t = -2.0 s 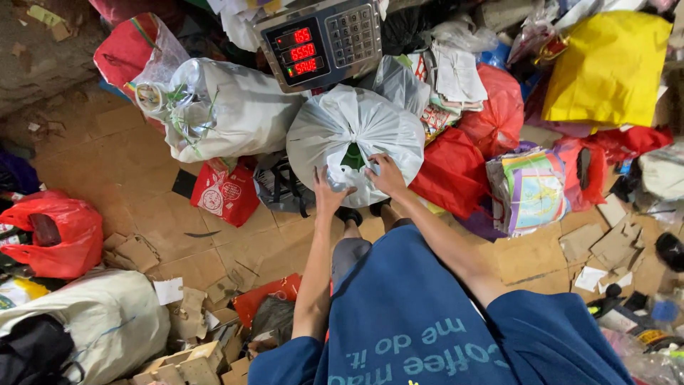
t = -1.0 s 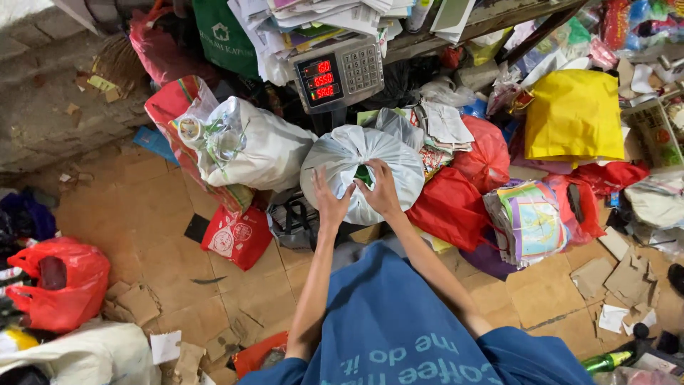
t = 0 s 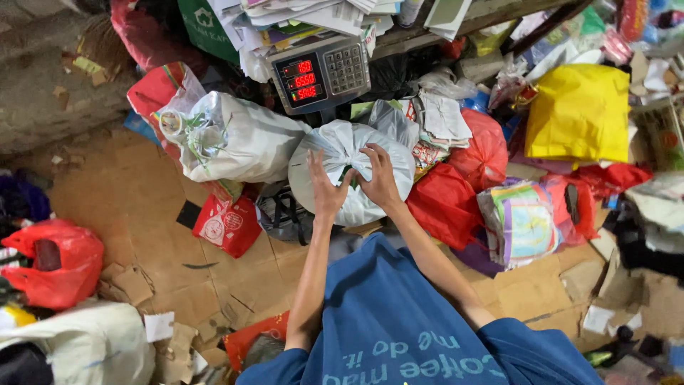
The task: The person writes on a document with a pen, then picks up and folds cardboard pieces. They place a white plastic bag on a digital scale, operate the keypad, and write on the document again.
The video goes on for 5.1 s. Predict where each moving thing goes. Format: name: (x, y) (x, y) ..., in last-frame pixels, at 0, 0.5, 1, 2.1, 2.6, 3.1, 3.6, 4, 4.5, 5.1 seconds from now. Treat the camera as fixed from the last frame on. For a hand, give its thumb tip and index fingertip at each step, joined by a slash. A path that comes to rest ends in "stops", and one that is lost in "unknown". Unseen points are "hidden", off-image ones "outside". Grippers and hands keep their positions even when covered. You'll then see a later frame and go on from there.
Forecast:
knotted white plastic bag: (356, 171) (359, 165) (353, 178) (359, 177) (364, 182) (366, 183) (373, 183) stops
left hand: (353, 174)/(319, 150) (353, 160)/(319, 148) (350, 170)/(315, 160) (357, 165)/(334, 149) (353, 174)/(332, 161) (349, 176)/(331, 164) (347, 152)/(325, 136) (339, 145)/(318, 130) (327, 129)/(292, 103) (336, 144)/(298, 103)
right hand: (353, 173)/(362, 150) (343, 130)/(341, 94) (339, 136)/(344, 95) (328, 116)/(334, 77) (340, 123)/(341, 86) (359, 110)/(369, 73) (360, 119)/(367, 78) (358, 123)/(370, 77) (361, 134)/(361, 89) (358, 133)/(360, 85)

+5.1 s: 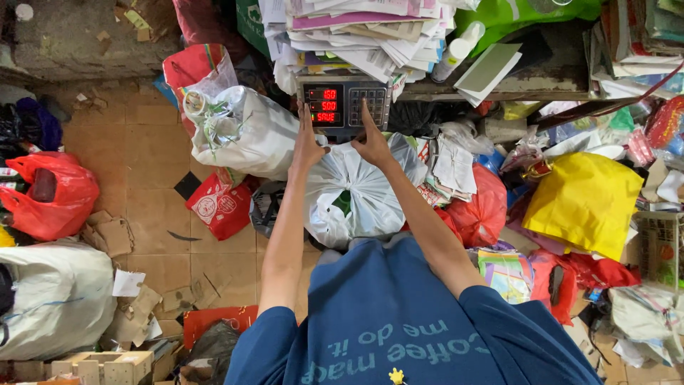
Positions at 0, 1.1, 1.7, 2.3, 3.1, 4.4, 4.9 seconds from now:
right hand: (354, 143)/(365, 97) (359, 138)/(379, 98) (361, 137)/(369, 101) (350, 141)/(358, 105) (359, 131)/(378, 90) (348, 137)/(368, 96) (357, 127)/(381, 87)

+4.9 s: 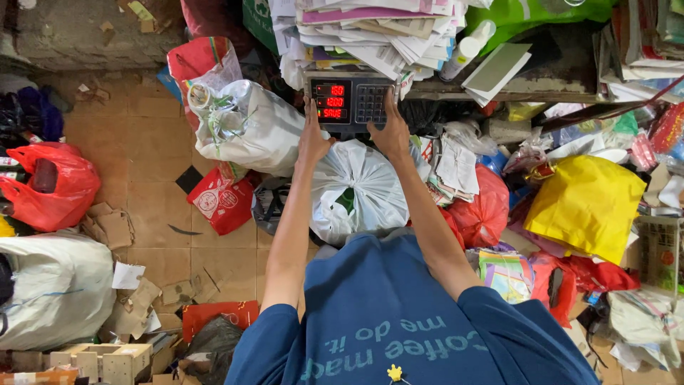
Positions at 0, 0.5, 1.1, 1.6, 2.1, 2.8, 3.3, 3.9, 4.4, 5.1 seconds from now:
paper ledger notebook: (497, 73) (497, 73) (497, 73) (497, 73) (497, 73) (497, 73) (497, 73) (497, 73) (497, 73) (418, 160)
left hand: (336, 139)/(310, 97) (336, 138)/(310, 95) (337, 139)/(311, 96) (334, 136)/(309, 94) (334, 134)/(310, 92) (334, 132)/(309, 90) (333, 132)/(309, 91) (337, 127)/(316, 92) (392, 177)/(390, 153) (382, 207)/(381, 198)
right hand: (368, 125)/(394, 84) (349, 141)/(366, 102) (351, 132)/(370, 88) (364, 149)/(385, 110) (363, 148)/(384, 109) (355, 155)/(376, 113) (360, 168)/(379, 132) (384, 176)/(401, 157) (489, 106)/(492, 111) (411, 186)/(411, 184)

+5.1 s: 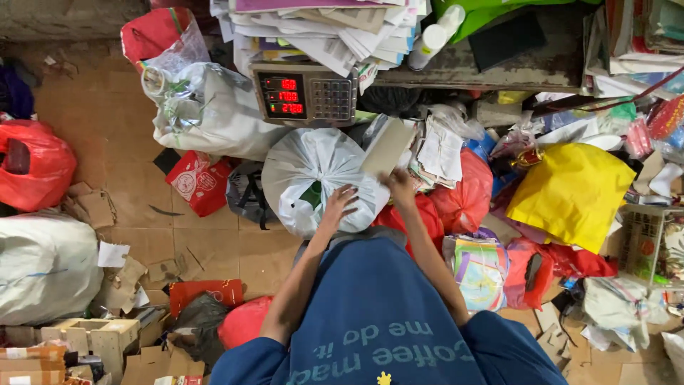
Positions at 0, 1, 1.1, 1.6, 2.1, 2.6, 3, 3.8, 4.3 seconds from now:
paper ledger notebook: (387, 149) (286, 170) (292, 170) (310, 170) (308, 169) (309, 172) (272, 127) (279, 182) (251, 180)
blue pen: hidden (290, 162) (286, 171) (301, 180) (361, 156) (358, 193) (343, 163) (345, 249) (351, 240)
left hand: (352, 194)/(352, 185) (278, 176)/(294, 163) (289, 179)/(301, 166) (309, 179)/(318, 170) (303, 178)/(315, 165) (304, 173)/(318, 165) (287, 171)/(305, 148) (290, 202)/(292, 195) (297, 208)/(306, 192)
right hand: (383, 174)/(383, 172) (286, 216)/(275, 199) (295, 205)/(284, 191) (313, 196)/(309, 179) (354, 170)/(360, 146) (336, 176)/(353, 176) (320, 138)/(338, 143) (331, 214)/(335, 205) (303, 209)/(316, 214)

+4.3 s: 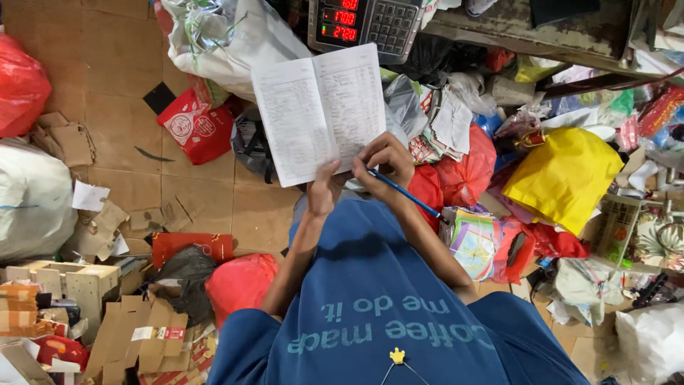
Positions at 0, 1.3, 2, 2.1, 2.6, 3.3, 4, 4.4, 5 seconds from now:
paper ledger notebook: (321, 112) (356, 109) (352, 91) (353, 88) (365, 87) (368, 95) (368, 98) stops
blue pen: (406, 194) (390, 162) (412, 149) (444, 161) (439, 182) (433, 190) (440, 183) (444, 185) (444, 188)
left hand: (335, 160)/(344, 145) (357, 151)/(336, 126) (357, 149)/(344, 117) (358, 147)/(344, 112) (344, 157)/(326, 100) (361, 118)/(359, 93) (362, 120)/(365, 96) stops
right hand: (354, 157)/(371, 163) (371, 125)/(392, 118) (400, 104)/(413, 110) (442, 114)/(435, 109) (371, 159)/(391, 161) (364, 171)/(382, 174) (366, 169)/(389, 172) stops

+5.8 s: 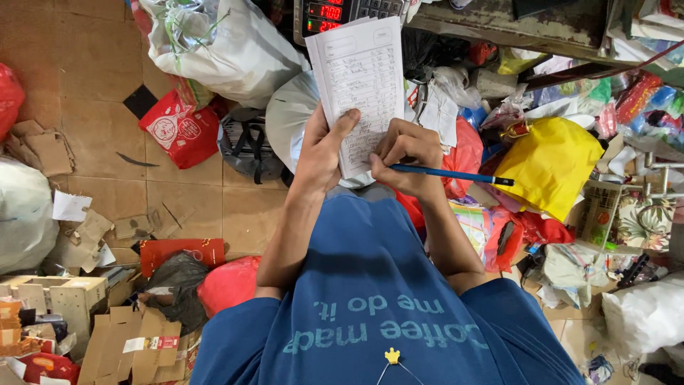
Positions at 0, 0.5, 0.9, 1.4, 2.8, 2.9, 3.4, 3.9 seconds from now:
blue pen: (449, 174) (437, 166) (436, 174) (444, 179) (462, 178) (457, 181) (451, 179) (445, 173)
left hand: (353, 113)/(355, 88) (350, 114)/(351, 92) (351, 118)/(354, 99) (354, 120)/(355, 99) (355, 117)/(350, 96) (364, 121)/(351, 97) stops
right hand: (370, 152)/(395, 160) (363, 156)/(385, 161) (366, 157)/(388, 165) (370, 157)/(393, 166) (387, 154)/(413, 165) (381, 156)/(408, 165) (374, 155)/(397, 162) (371, 151)/(394, 160)

